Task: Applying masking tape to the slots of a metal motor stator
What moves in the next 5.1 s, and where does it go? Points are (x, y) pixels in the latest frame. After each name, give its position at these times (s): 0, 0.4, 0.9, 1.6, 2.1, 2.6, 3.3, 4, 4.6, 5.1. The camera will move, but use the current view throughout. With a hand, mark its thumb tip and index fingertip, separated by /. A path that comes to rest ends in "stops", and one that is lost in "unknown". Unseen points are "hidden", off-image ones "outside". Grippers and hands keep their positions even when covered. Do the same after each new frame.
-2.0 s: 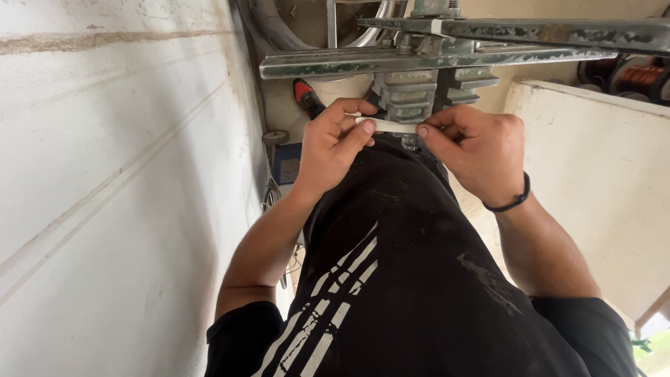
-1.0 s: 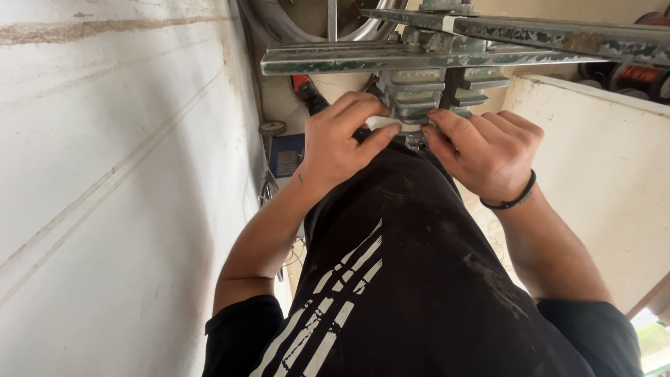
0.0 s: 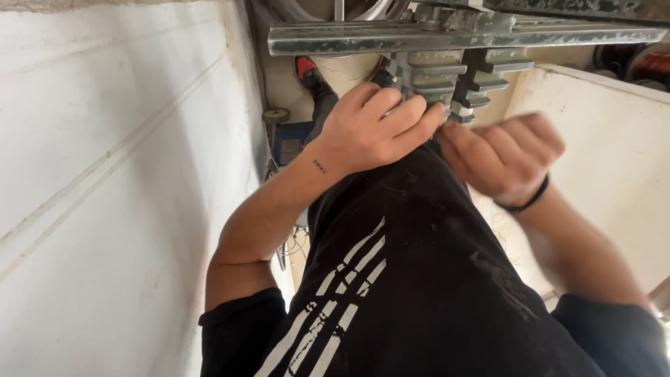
left hand: (430, 102)/(439, 107) (443, 84)/(432, 99) (450, 89)/(457, 78) (452, 94)/(447, 89) (444, 91)/(444, 90) (405, 125)/(393, 105) (407, 104)/(410, 110) (415, 115)/(409, 97) (419, 112)/(410, 100) (410, 108)/(410, 95)
right hand: (447, 116)/(452, 129) (441, 139)/(446, 119) (422, 150)/(448, 102) (421, 161)/(451, 104) (418, 157)/(443, 99) (425, 140)/(439, 108) (430, 136)/(434, 110) (434, 142)/(446, 113) (424, 132)/(427, 119) (429, 143)/(423, 117)

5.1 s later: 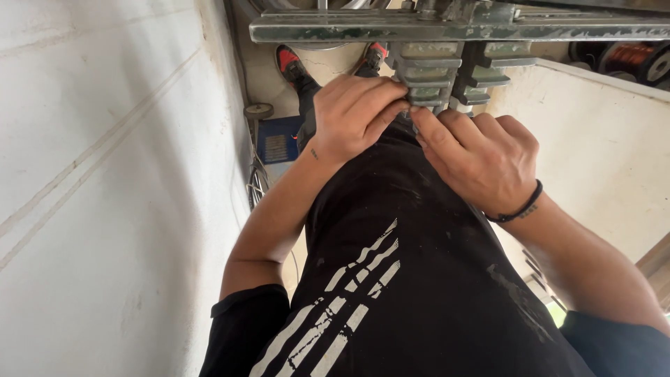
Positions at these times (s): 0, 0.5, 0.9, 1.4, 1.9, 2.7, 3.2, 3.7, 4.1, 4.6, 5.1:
strip of white masking tape: (412, 108) (407, 103) (406, 99) (422, 106) (426, 109) (419, 103) (419, 101) (426, 106) (404, 115) (420, 109) (426, 107)
green metal stepped winding form with arms: (463, 47) (463, 46) (465, 42) (474, 46) (472, 46) (463, 38) (457, 35) (447, 45) (431, 54) (450, 49) (456, 46)
left hand: (406, 98)/(406, 85) (402, 95)/(396, 86) (401, 93)/(400, 87) (411, 109)/(416, 92) (413, 106)/(405, 105) (409, 95)/(417, 98) (407, 96)/(419, 93) (401, 99)/(417, 80) (388, 116)/(400, 72) (404, 108)/(406, 92) (416, 101)/(416, 98)
right hand: (428, 136)/(421, 108) (416, 120)/(413, 106) (431, 115)/(412, 103) (433, 141)/(435, 110) (437, 134)/(440, 110) (441, 114)/(433, 100) (441, 120)/(428, 100) (448, 133)/(447, 106) (453, 145)/(445, 135) (422, 168)/(444, 106) (413, 173)/(440, 98)

